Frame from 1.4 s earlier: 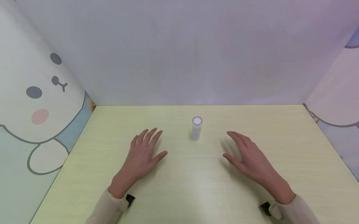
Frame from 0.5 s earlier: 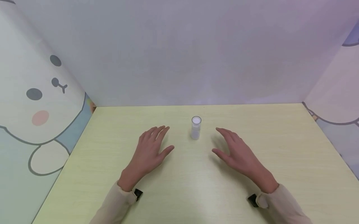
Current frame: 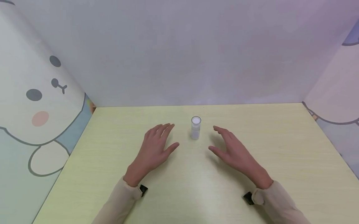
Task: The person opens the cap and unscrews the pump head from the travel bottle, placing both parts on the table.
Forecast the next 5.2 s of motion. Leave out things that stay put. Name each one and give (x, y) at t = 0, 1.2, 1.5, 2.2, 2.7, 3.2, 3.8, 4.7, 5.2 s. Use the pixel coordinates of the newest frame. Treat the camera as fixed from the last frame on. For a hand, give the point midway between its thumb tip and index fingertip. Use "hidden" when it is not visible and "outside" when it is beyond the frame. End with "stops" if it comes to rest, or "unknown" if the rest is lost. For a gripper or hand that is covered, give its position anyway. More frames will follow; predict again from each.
clear travel bottle body: (195, 133) (195, 133) (195, 133) (196, 132) (196, 132) (196, 136) (197, 136) (204, 137) (207, 135)
clear plastic cap: (196, 122) (196, 122) (196, 122) (196, 122) (196, 122) (196, 125) (194, 126) (188, 128) (188, 126)
white pump head: (196, 123) (196, 123) (196, 123) (196, 123) (196, 123) (196, 126) (195, 127) stops
right hand: (213, 139) (203, 134) (201, 134) (197, 134) (196, 132) (196, 135) (197, 136) (200, 137) (203, 136)

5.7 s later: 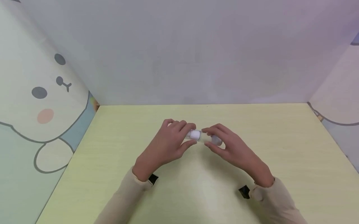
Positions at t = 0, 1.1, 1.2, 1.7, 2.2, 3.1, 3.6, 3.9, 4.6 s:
clear travel bottle body: (211, 139) (207, 141) (207, 141) (206, 142) (207, 146) (205, 148) (208, 147) (208, 148) (208, 150)
clear plastic cap: (190, 134) (192, 144) (192, 144) (191, 145) (192, 146) (189, 147) (189, 147) (190, 147) (187, 148)
white pump head: (194, 134) (193, 143) (193, 143) (191, 145) (192, 146) stops
left hand: (195, 137) (195, 144) (195, 145) (194, 147) (195, 149) (195, 150) (194, 150) (194, 151) (190, 152)
right hand: (205, 141) (203, 145) (203, 145) (203, 146) (203, 150) (201, 152) (204, 152) (203, 153) (202, 154)

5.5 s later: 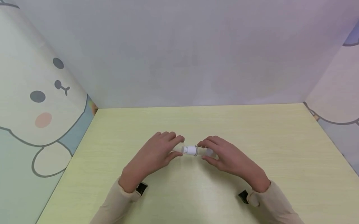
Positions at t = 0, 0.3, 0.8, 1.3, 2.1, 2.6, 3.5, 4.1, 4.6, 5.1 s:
clear plastic cap: (178, 147) (175, 147) (168, 148) (162, 148) (160, 149) (160, 148) hidden hidden hidden hidden
left hand: (181, 152) (177, 151) (169, 152) (162, 152) (158, 156) (157, 153) (159, 148) (160, 141) (171, 139) (178, 141)

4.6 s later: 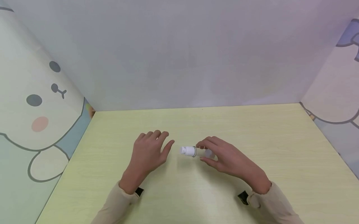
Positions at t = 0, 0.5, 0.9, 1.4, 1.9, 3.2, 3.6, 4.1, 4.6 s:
left hand: (169, 141) (176, 142) (182, 145) (186, 148) (188, 152) (184, 156) (183, 158) (191, 153) (189, 155)

